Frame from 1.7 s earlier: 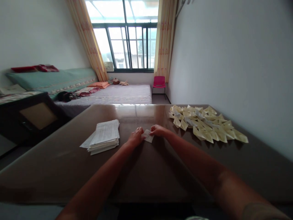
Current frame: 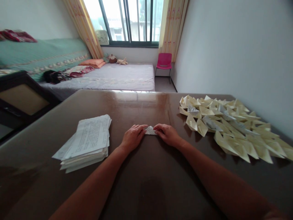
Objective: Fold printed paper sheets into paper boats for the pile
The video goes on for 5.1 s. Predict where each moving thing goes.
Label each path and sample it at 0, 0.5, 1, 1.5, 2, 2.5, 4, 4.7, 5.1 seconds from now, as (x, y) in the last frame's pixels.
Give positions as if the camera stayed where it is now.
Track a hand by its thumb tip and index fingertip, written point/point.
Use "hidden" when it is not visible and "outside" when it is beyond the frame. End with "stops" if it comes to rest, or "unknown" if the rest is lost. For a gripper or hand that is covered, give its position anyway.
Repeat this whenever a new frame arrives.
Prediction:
printed paper boat: (150, 131) (150, 131) (150, 130) (150, 131) (150, 131) (151, 128) (149, 134) stops
left hand: (145, 131)/(147, 127) (144, 131)/(147, 128) (145, 136)/(150, 132) (142, 138)/(146, 134) (143, 135)/(147, 132) (145, 131)/(147, 128) (145, 134)/(146, 133) (144, 138)/(147, 136) (146, 139)/(147, 139)
right hand: (156, 132)/(154, 130) (156, 131)/(155, 131) (155, 135)/(151, 133) (160, 140)/(157, 141) (151, 134)/(150, 125) (154, 130)/(152, 130) (151, 133)/(150, 130) (155, 136)/(150, 136) (154, 139)/(149, 139)

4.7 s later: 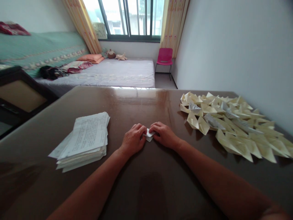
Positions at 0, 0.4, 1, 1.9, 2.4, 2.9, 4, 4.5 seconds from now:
left hand: (143, 136)/(147, 134) (146, 137)/(146, 137) (144, 135)/(146, 136) (147, 138)/(145, 140) (145, 140)/(147, 134) (145, 144)/(149, 135) (147, 134)/(147, 132) (145, 131)/(147, 131)
right hand: (154, 135)/(150, 134) (153, 137)/(149, 137) (153, 139)/(148, 134) (149, 139)/(149, 139) (150, 138)/(147, 134) (149, 147)/(145, 134) (149, 136)/(149, 132) (150, 131)/(150, 133)

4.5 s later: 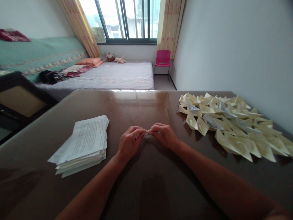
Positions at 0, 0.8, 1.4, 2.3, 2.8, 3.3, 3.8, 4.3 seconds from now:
printed paper boat: (147, 135) (147, 131) (148, 126) (145, 130) (146, 132) (148, 131) (147, 132) (148, 130)
left hand: (144, 133)/(146, 133) (139, 128)/(140, 128) (143, 132)/(140, 125) (143, 133)/(144, 135) (145, 134)/(142, 136) (145, 134)/(140, 131) (146, 133)/(143, 132) (141, 136)/(141, 129)
right hand: (149, 133)/(149, 135) (153, 125)/(153, 127) (156, 122)/(157, 123) (150, 138)/(148, 131) (152, 133)/(155, 133) (153, 134)/(153, 126) (152, 134)/(152, 133) (155, 134)/(154, 125)

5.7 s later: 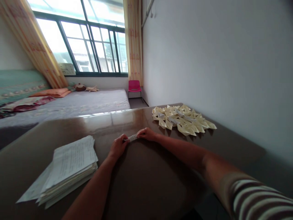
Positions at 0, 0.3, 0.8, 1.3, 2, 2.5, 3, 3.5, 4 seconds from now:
printed paper boat: (132, 139) (144, 130) hidden hidden hidden hidden hidden hidden hidden
left hand: (129, 140)/(128, 141) (129, 140)/(130, 138) (130, 144)/(133, 143) (87, 172)/(83, 163) (87, 171)/(80, 168) (86, 168)/(79, 168) (83, 172)/(80, 171) (91, 166)/(82, 164) (84, 168)/(78, 166)
right hand: (137, 138)/(136, 138) (151, 131)/(150, 132) (170, 123)/(168, 119) (146, 148)/(143, 148) stops

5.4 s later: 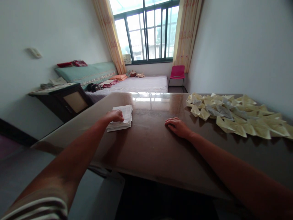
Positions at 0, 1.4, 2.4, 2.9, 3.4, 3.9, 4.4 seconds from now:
printed paper sheet: (123, 114) (120, 113) (119, 114) (113, 115) (111, 115) stops
right hand: (169, 126)/(165, 125) (169, 126)/(165, 125) (167, 125)/(166, 126) (119, 119)/(119, 116) (115, 122)/(118, 120) (116, 120)/(121, 120) (115, 119)/(122, 120)

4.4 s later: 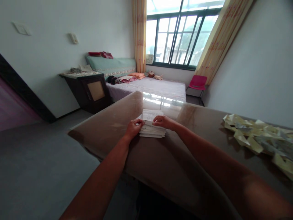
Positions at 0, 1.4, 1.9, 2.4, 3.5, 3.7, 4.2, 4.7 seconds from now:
printed paper sheet: (151, 118) (151, 118) (151, 118) (152, 117) (181, 118) (191, 131) (200, 132) (196, 130)
left hand: (145, 123)/(145, 123) (144, 122)/(143, 124) (147, 123)/(146, 124) (148, 123)/(147, 126) (140, 124)/(138, 126) (141, 124)/(138, 127) (195, 145)/(196, 140) (190, 132)/(187, 127)
right hand: (152, 123)/(156, 125) (151, 129)/(152, 125) (149, 121)/(149, 124) (151, 125)/(150, 126) (190, 122)/(187, 120) (193, 144)/(188, 144) (200, 144)/(195, 142) (207, 132)/(204, 135)

